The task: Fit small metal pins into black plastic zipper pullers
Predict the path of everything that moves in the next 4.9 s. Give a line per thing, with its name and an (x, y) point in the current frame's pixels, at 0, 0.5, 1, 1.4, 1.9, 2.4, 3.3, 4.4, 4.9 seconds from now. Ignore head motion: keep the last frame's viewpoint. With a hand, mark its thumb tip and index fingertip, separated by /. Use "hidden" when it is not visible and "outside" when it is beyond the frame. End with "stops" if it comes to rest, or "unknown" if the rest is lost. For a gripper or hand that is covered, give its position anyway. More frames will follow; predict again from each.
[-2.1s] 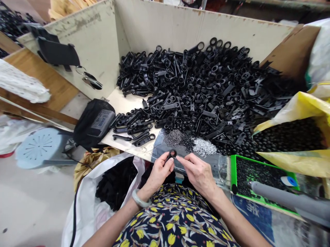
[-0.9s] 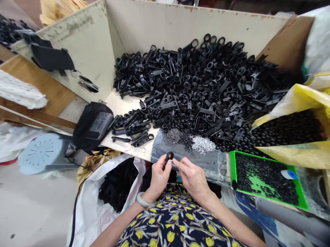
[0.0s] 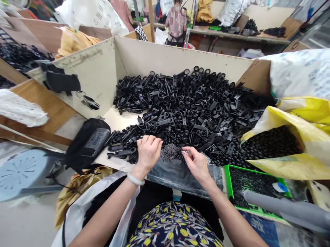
black plastic zipper puller: hidden (166, 137) (168, 153) (170, 166) (167, 169) (169, 173) (166, 172) (168, 174) (168, 176)
thin metal pin tool: (178, 174) (182, 173) (175, 167) (184, 166) (179, 166) (173, 166) (183, 170) (182, 173) (183, 174)
left hand: (159, 144)/(160, 141) (165, 139)/(165, 135) unknown
right hand: (184, 153)/(183, 150) (183, 165)/(181, 164) (177, 165)/(175, 165) (185, 167)/(182, 167) (180, 164)/(177, 165) (175, 165)/(173, 165) (179, 170)/(177, 170) (180, 173)/(177, 172) (180, 174)/(177, 171)

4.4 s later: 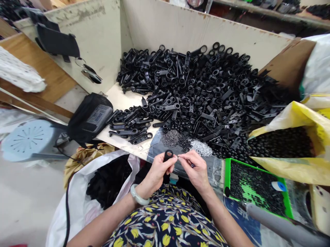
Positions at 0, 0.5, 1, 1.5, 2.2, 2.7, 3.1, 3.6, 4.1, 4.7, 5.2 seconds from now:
left hand: (180, 157)/(175, 161) (179, 158)/(175, 161) (175, 155)/(179, 156) (174, 152)/(174, 149) (174, 154)/(175, 150) (175, 154)/(174, 151) (174, 159)/(175, 150) (174, 159)/(174, 149) stops

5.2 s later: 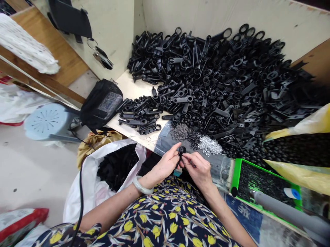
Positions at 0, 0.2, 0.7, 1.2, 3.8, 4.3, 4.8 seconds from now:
black plastic zipper puller: (180, 155) (180, 155) hidden hidden hidden hidden (154, 197)
thin metal pin tool: (188, 159) (190, 158) (197, 157) (192, 149) hidden hidden hidden
left hand: (182, 156)/(183, 143) (181, 157)/(182, 144) (175, 149)/(185, 138) unknown
right hand: (185, 159)/(182, 156) (188, 157)/(186, 155) (194, 154)/(191, 152) (192, 149)/(189, 148) unknown

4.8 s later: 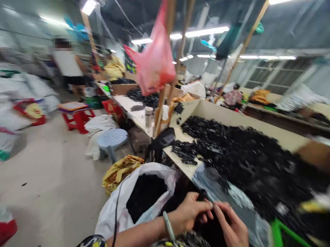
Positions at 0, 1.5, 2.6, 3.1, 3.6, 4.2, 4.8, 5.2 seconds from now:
black plastic zipper puller: (203, 197) (216, 186) (217, 192) (217, 192) (216, 193) (215, 195) (216, 193) (217, 190)
thin metal pin tool: hidden (227, 200) (223, 200) (223, 198) (223, 198) (223, 198) (224, 199) (221, 196)
left hand: (215, 205)/(209, 204) (226, 191)/(221, 194) (223, 198)/(223, 199) (221, 199)/(223, 198) (218, 200)/(222, 199) (217, 202)/(220, 203) (220, 197)/(221, 200) (220, 191)/(219, 197)

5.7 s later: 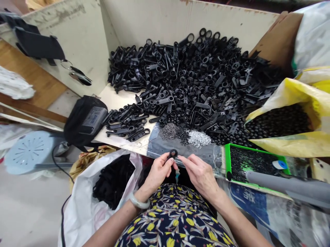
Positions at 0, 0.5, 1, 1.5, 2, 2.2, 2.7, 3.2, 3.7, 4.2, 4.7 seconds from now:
black plastic zipper puller: (172, 156) (172, 156) (172, 157) (135, 138) hidden hidden hidden hidden hidden hidden hidden
black plastic zipper puller: hidden hidden hidden hidden hidden hidden (171, 140) (167, 151) (169, 149) (165, 153) (153, 146)
thin metal pin tool: (178, 160) (178, 161) (177, 161) (190, 156) (156, 123) (159, 131) (170, 157) (188, 140) (179, 148) (170, 157) (186, 140)
left hand: (175, 157)/(177, 157) (175, 158)/(177, 158) (175, 159)/(176, 159) (139, 138)/(138, 132) (138, 128)/(134, 114) (142, 131)/(137, 119) (169, 132)/(174, 134) (169, 142)/(173, 142) (173, 152)/(174, 142) (173, 157)/(176, 151) (160, 148)/(159, 144)
right hand: (186, 164)/(178, 158) (185, 164)/(177, 158) (185, 165)/(177, 158) (196, 163)/(189, 155) (157, 121)/(165, 120) (161, 118)/(166, 120) (171, 148)/(176, 153) (190, 144)/(187, 141) (175, 147)/(170, 143) (172, 153)/(167, 151) (188, 142)/(184, 140)

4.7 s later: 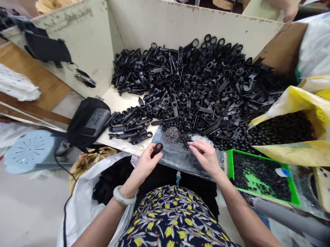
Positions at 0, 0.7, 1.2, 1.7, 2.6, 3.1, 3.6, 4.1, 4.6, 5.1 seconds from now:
black plastic zipper puller: (156, 150) (161, 149) (161, 150) (166, 152) (164, 147) (168, 154) (165, 155) (166, 156) (167, 158) (172, 162)
thin metal pin tool: (189, 145) (186, 150) (180, 149) (176, 147) (179, 143) (179, 146) (182, 153) (180, 156) (181, 157) (183, 157)
left hand: (163, 152)/(162, 149) (167, 149)/(165, 155) (172, 151)/(170, 154) (173, 150)/(172, 154) (172, 146)/(170, 148) (176, 153)/(174, 156) (176, 153)/(173, 158) (178, 156)/(176, 161) (178, 154)/(174, 159) (180, 171)/(180, 164)
right hand: (192, 147)/(187, 145) (188, 152)/(186, 151) (179, 151)/(177, 153) (175, 148)/(173, 148) (179, 144)/(177, 144) (178, 148)/(177, 149) (180, 153)/(177, 153) (179, 157)/(176, 158) (180, 159)/(177, 156) (182, 159)/(182, 158)

